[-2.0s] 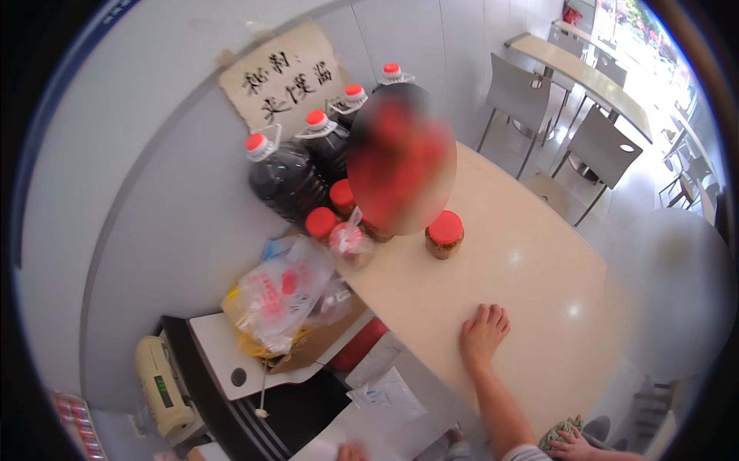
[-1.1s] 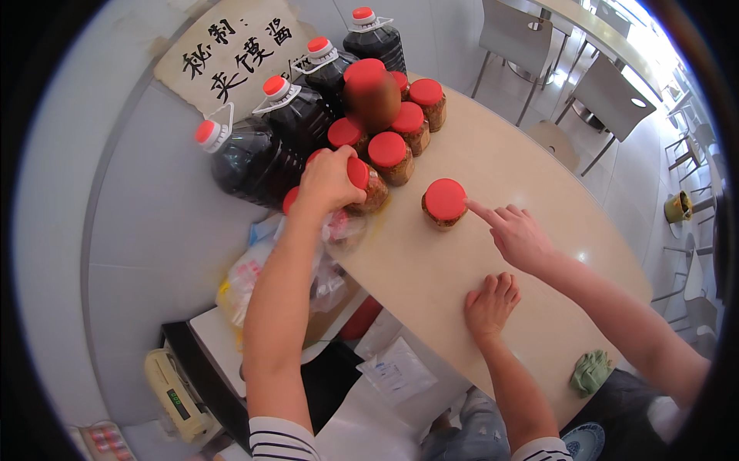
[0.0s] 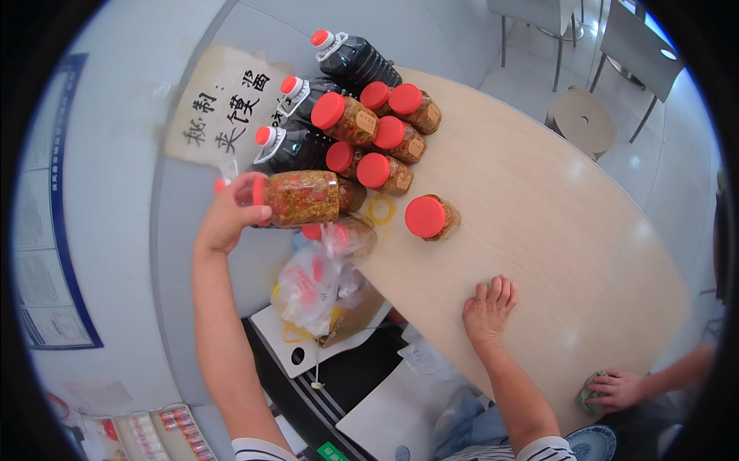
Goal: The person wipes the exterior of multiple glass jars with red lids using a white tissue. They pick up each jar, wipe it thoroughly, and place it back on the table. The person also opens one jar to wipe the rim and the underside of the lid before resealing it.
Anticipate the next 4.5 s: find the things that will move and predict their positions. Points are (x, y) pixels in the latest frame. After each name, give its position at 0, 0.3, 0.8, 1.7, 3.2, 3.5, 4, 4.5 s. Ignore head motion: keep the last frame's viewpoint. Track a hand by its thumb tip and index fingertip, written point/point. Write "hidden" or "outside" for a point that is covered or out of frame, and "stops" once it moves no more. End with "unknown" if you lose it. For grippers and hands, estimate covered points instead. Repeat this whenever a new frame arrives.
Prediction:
glass jar of chili sauce: (303, 198) (311, 208) (407, 264) (384, 318) (428, 328) (419, 315) (402, 311) (392, 306)
red jar lid: (260, 199) (270, 209) (384, 267) (346, 312) (402, 319) (400, 306) (401, 308) (381, 299)
left hand: (267, 213)/(266, 180) (285, 234)/(273, 190) (390, 287)/(383, 247) (364, 334)/(346, 296) (417, 341)/(396, 301) (414, 327)/(388, 288) (416, 320)/(383, 297) (397, 311)/(369, 288)
right hand: (474, 299)/(481, 287) (471, 298)/(478, 287) (473, 297)/(480, 288) (497, 337)/(500, 326) (595, 365)/(602, 353) (597, 366)/(603, 354) (581, 342)/(583, 329) (551, 321)/(549, 307)

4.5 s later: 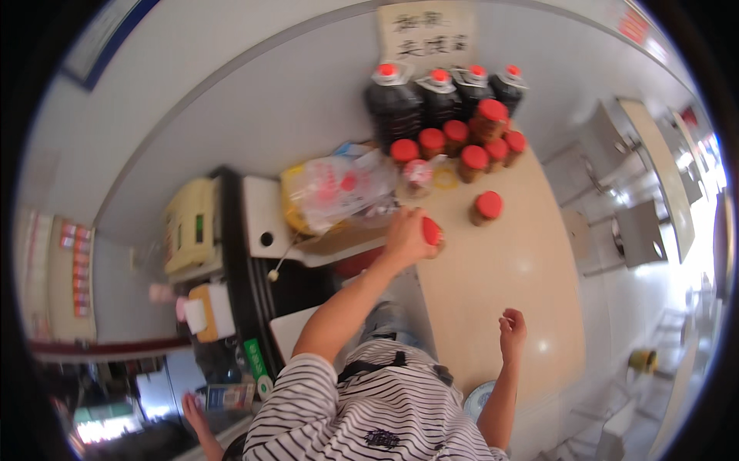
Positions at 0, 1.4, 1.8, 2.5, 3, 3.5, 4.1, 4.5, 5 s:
glass jar of chili sauce: (433, 241) (483, 276) (503, 287) (502, 254) (507, 270) (511, 289) (519, 288) (525, 286) (534, 284)
red jar lid: (428, 232) (486, 274) (507, 286) (505, 253) (516, 271) (520, 291) (532, 289) (540, 287) (553, 285)
crumpled white tissue: hidden hidden hidden hidden (455, 220) (455, 241) (531, 274) (539, 261) (532, 235)
flat white tissue: hidden hidden hidden hidden (472, 249) (469, 257) (524, 297) (535, 285) (513, 242)
left hand: (434, 246)/(425, 219) (478, 290)/(485, 248) (497, 300)/(508, 263) (494, 271)/(512, 232) (451, 243)/(449, 227) (461, 253)/(458, 245) (521, 288)/(534, 282) (535, 265)/(534, 254) (533, 236)/(542, 231)
right hand: (503, 319)/(505, 311) (482, 299)/(490, 252) (495, 306)/(514, 256) (499, 273)/(521, 217) (511, 283)/(532, 247) (512, 304)/(536, 273) (505, 286)/(547, 257) (507, 292)/(555, 256) (538, 298)/(561, 269)

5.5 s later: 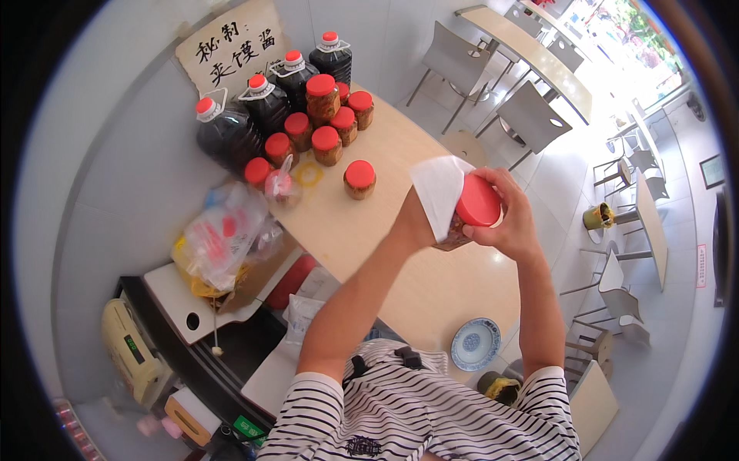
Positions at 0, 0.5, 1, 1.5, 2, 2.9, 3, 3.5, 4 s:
glass jar of chili sauce: (460, 219) (442, 191) (434, 200) (426, 207) (410, 205) (428, 250) (422, 247) (425, 237) (430, 235)
red jar lid: (477, 201) (466, 173) (449, 187) (456, 195) (427, 211) (440, 248) (432, 246) (433, 235) (438, 235)
crumpled white tissue: (426, 206) (437, 234) (442, 242) (412, 180) (413, 245) (373, 245) (387, 235) (367, 248) (382, 235)
flat white tissue: (439, 190) (412, 192) (414, 209) (427, 239) stops
left hand: (478, 212)/(474, 179) (422, 187)/(438, 177) (419, 210)/(424, 198) (387, 190)/(411, 179) (389, 222)/(412, 220) (389, 256)/(390, 234) (384, 253)/(388, 235) (396, 236)/(403, 224) (423, 252)/(421, 224)
right hand: (467, 227)/(473, 178) (450, 186)/(475, 154) (436, 197)/(467, 167) (440, 208)/(467, 176) (420, 223)/(442, 193) (431, 265)/(448, 237) (425, 262)/(440, 235) (422, 254)/(437, 221) (408, 250)/(428, 224)

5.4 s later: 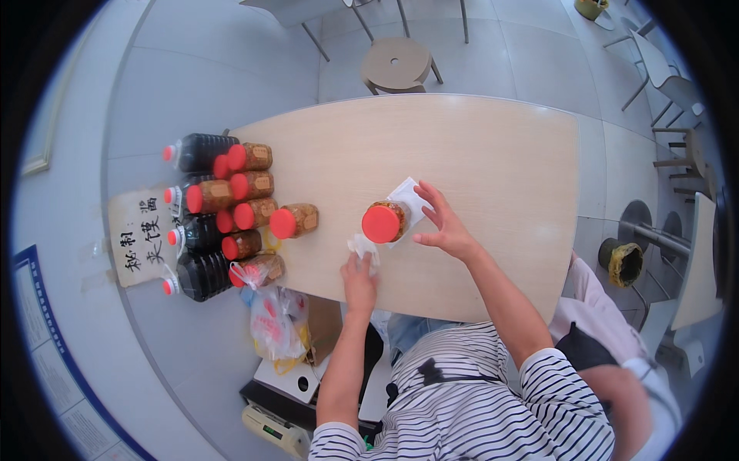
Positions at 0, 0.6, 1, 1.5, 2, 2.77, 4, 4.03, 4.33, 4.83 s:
glass jar of chili sauce: (391, 218) (391, 218) (387, 216) (392, 222) (387, 221) (388, 218) (408, 203) stops
red jar lid: (380, 224) (380, 224) (381, 224) (383, 224) (383, 225) (390, 222) (416, 208) stops
crumpled white tissue: (364, 249) (434, 232) (403, 221) (372, 210) (403, 227) hidden (380, 224) (378, 224) (375, 198) (376, 218)
left hand: (372, 277)/(369, 257) (401, 266)/(387, 245) (391, 248)/(378, 218) (395, 246)/(380, 216) (396, 247)/(381, 218) (383, 216)/(367, 200) (417, 236)/(391, 223) (414, 235)/(389, 221) (398, 214)/(390, 198) (413, 229)/(390, 214)
right hand: (412, 239)/(421, 182) (439, 230)/(433, 217) (409, 223)/(409, 213) (393, 209)/(367, 212) (414, 236)/(398, 213) (389, 201)/(350, 186) (411, 190)/(410, 170) (410, 190)/(409, 169) (410, 188)/(411, 166) (409, 190)/(412, 163)

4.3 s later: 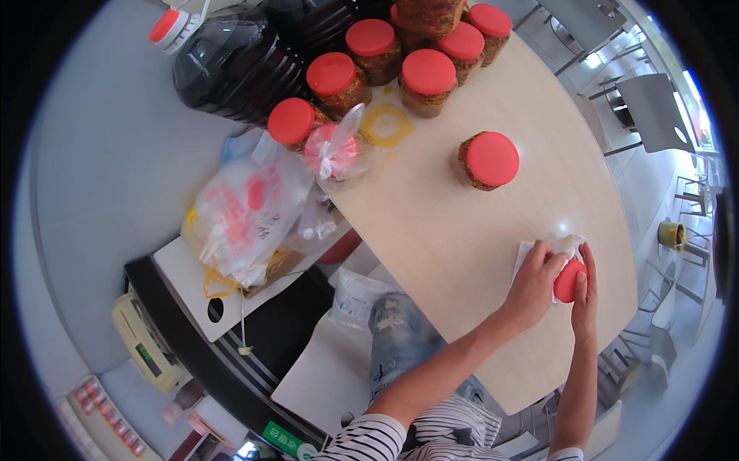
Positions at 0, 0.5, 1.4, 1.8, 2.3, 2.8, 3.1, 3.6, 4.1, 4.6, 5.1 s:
glass jar of chili sauce: (561, 269) (559, 267) (545, 261) (541, 257) (540, 254) (543, 257) (547, 259) (542, 257) (534, 249) (568, 271) (582, 286)
red jar lid: (569, 280) (571, 282) (552, 269) (549, 259) (546, 255) (549, 258) (549, 259) (546, 258) (540, 248) (593, 271) (616, 300)
crumpled white tissue: (566, 248) (543, 259) (538, 253) (499, 239) (506, 239) (532, 247) (554, 247) (556, 242) (506, 234) (541, 227) (572, 256)
left hand: (554, 273)/(562, 254) (553, 296)/(555, 269) (531, 248)/(544, 238) (489, 243)/(486, 231) (501, 266)/(503, 249) (526, 259)/(527, 241) (548, 260)/(558, 244) (546, 261)/(552, 248) (503, 242)/(498, 232) (531, 244)/(534, 231) (559, 261)/(584, 257)
right hand: (583, 269)/(584, 245) (585, 272)/(587, 245) (565, 262)/(578, 237) (572, 291)/(590, 271) (545, 279)/(561, 240) (542, 282)/(571, 245) (535, 279)/(566, 248) (533, 275)/(562, 248) (535, 268)/(560, 235) (579, 299)/(607, 258) (597, 325)/(629, 282)

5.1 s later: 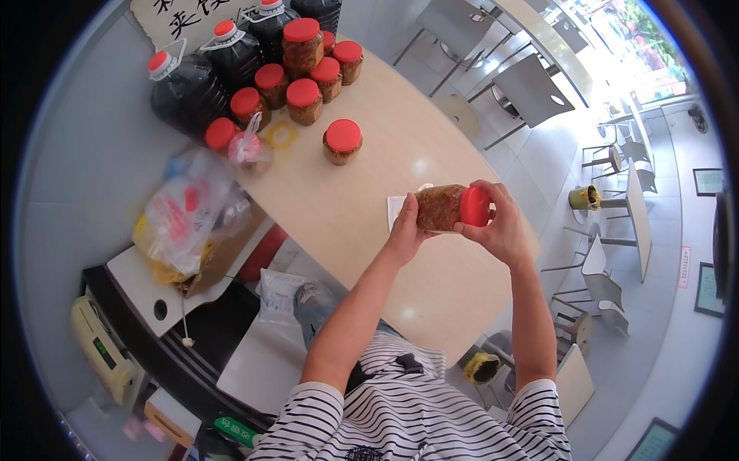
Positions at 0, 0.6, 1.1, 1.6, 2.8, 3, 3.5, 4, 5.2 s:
glass jar of chili sauce: (442, 209) (436, 216) (436, 228) (445, 229) (434, 227) (435, 227) (438, 226) (447, 223) (441, 224)
red jar lid: (475, 207) (465, 215) (464, 227) (475, 228) (468, 228) (468, 230) (472, 231) (507, 217) (509, 246)
left hand: (410, 190)/(438, 189) (416, 195)/(445, 197) (420, 205)/(445, 212) (427, 201)/(451, 209) (424, 195)/(451, 208) (424, 195)/(450, 208) (429, 195)/(457, 207) (426, 194)/(455, 204) (417, 193)/(451, 200)
right hand: (458, 224)/(474, 185) (458, 236)/(463, 187) (457, 249)/(459, 205) (457, 237)/(476, 198) (476, 258)/(455, 207) (479, 255)/(454, 211) (482, 258)/(457, 220) (501, 251)/(500, 195) (507, 255)/(504, 226)

